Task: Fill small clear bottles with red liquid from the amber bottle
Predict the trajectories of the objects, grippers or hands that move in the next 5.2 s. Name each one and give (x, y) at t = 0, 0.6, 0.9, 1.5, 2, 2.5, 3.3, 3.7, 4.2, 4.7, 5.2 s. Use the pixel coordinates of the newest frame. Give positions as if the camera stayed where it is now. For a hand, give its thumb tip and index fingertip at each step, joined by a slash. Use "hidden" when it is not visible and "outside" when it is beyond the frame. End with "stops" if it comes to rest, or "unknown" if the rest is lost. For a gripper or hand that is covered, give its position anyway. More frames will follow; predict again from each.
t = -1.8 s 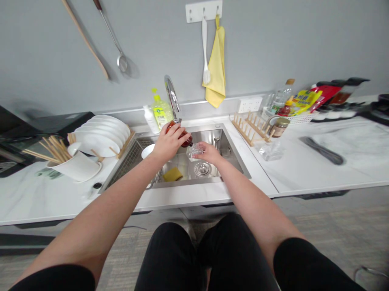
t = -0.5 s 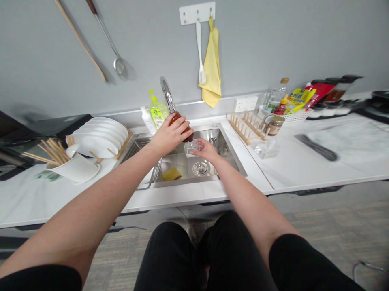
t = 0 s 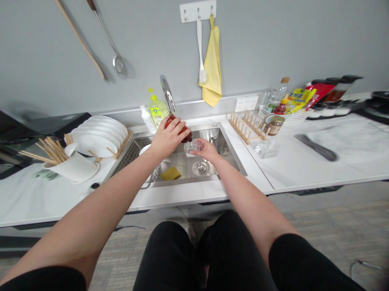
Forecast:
amber bottle with white label: (179, 129) (168, 146) (164, 167) (164, 170) (166, 186) (171, 196) (152, 210) (159, 190) (158, 192) (158, 193) (160, 195)
small clear square bottle: (192, 148) (192, 148) (192, 149) (218, 171) (223, 185) stops
small black bottle cap: (95, 186) (95, 186) (95, 186) (95, 186) (95, 186) (95, 186) (95, 186) (96, 183) (97, 180) (99, 175) (155, 179)
left hand: (181, 135)/(191, 131) (176, 154)/(166, 140) (170, 168)/(163, 160) (175, 171)/(168, 160) (175, 185)/(172, 168) (181, 201)/(177, 175) (160, 213)/(155, 189) (89, 191)/(92, 178) (98, 190)/(99, 185) (109, 175)/(110, 169) (157, 180)/(156, 175)
right hand: (189, 153)/(193, 143) (189, 154)/(192, 144) (189, 156)/(192, 144) (217, 183)/(220, 165) (223, 200)/(222, 179) (227, 194)/(232, 174) (159, 217)/(165, 185) (161, 200)/(169, 170) (162, 204)/(167, 174) (162, 204)/(167, 175) (162, 205)/(163, 179)

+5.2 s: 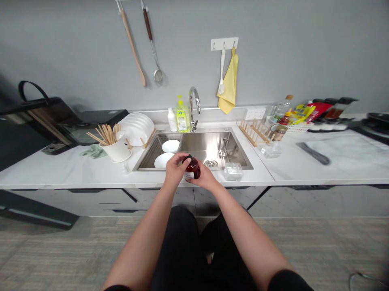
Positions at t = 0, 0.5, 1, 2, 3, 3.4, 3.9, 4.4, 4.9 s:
amber bottle with white label: (192, 169) (192, 168) (193, 168) (191, 173) (299, 162) stops
small clear square bottle: (233, 171) (233, 171) (233, 171) (233, 171) (233, 171) (233, 171) (232, 172) (211, 170) (201, 171)
small black bottle cap: (189, 158) (189, 158) (189, 158) (187, 162) (309, 152) stops
left hand: (190, 159)/(188, 156) (188, 157)/(191, 154) (189, 157)/(187, 148) (192, 162)/(187, 155) (181, 170)/(180, 166) (181, 171)/(180, 165) (180, 170)/(180, 164) (180, 171)/(180, 164) (163, 164)/(161, 161)
right hand: (188, 180)/(189, 162) (189, 180)/(189, 161) (188, 179)/(189, 161) (187, 187)/(187, 167) (285, 168)/(302, 161) (288, 166)/(318, 160) (228, 180)/(233, 157) (208, 180)/(210, 162) (197, 181)/(199, 163)

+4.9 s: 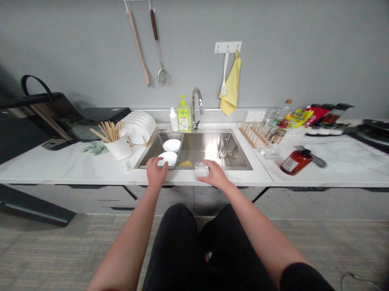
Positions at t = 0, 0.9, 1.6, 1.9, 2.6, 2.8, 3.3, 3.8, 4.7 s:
white pump top: (128, 166) (157, 160) (202, 162) (203, 166) (206, 167) (206, 166) (206, 165) (205, 165) (203, 164)
left hand: (165, 162)/(162, 160) (162, 160)/(159, 158) (200, 164)/(198, 163) (202, 169)/(205, 167) (201, 171)/(208, 167) (206, 166)/(204, 164) (204, 167)/(203, 163) (206, 167)/(203, 163) (189, 160)/(188, 158)

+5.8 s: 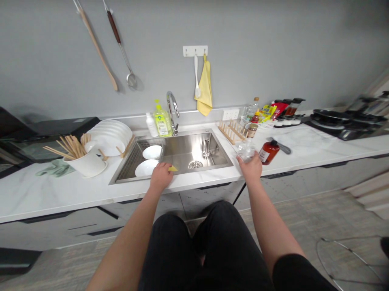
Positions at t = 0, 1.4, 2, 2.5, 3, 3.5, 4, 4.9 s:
amber bottle with white label: (269, 152) (269, 152) (269, 152) (268, 154) (264, 160) (198, 167) (199, 169) (200, 170)
small black bottle cap: (274, 143) (274, 143) (274, 143) (274, 144) (273, 153) (198, 158) stops
left hand: (169, 171)/(172, 168) (174, 170)/(175, 170) (174, 169)/(173, 169) (174, 169)/(171, 169) (174, 169)/(172, 169) (175, 169)/(173, 170) (189, 165)/(189, 156) (199, 161)/(200, 158)
right hand: (239, 158)/(255, 152) (205, 168)/(208, 173) (238, 162)/(243, 171) (258, 160)/(283, 153) (244, 167)/(259, 160) (198, 178)/(199, 159) (196, 183)/(195, 163) (196, 183)/(195, 164)

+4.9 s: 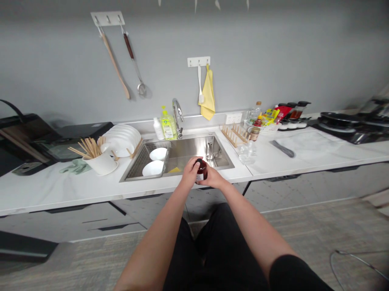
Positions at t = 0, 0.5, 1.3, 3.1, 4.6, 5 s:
small black bottle cap: (199, 162) (198, 161) (199, 161) hidden (113, 176) (113, 176)
left hand: (200, 162)/(201, 159) (203, 159)/(204, 157) (204, 158)/(203, 161) (122, 172)/(116, 177) (162, 170)/(160, 167) (162, 170)/(160, 168)
right hand: (197, 183)/(197, 165) (197, 183)/(196, 165) (196, 183)/(197, 164) (197, 182)/(197, 167) (242, 157)/(260, 152) (240, 159)/(254, 156)

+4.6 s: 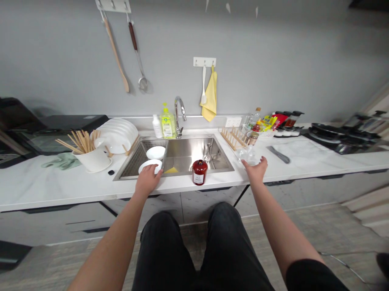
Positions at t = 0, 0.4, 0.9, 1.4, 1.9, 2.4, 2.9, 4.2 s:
small clear square bottle: (250, 159) (247, 158) (234, 184) (200, 215) (202, 216) (203, 214) stops
white pump top: (252, 151) (250, 150) (234, 174) (196, 202) (199, 204) (200, 205) (198, 204) (195, 202)
left hand: (161, 170)/(159, 166) (161, 169)/(159, 167) (165, 171)/(164, 168) (201, 206)/(204, 198) (200, 207)/(200, 198) (204, 213)/(199, 203) (198, 208)/(198, 196) (201, 206)/(194, 202)
right hand: (243, 160)/(260, 157) (241, 162)/(254, 160) (228, 190)/(234, 177) (194, 228)/(195, 195) (195, 226)/(200, 194) (195, 227)/(200, 195) (194, 227)/(198, 196) (192, 227)/(198, 195)

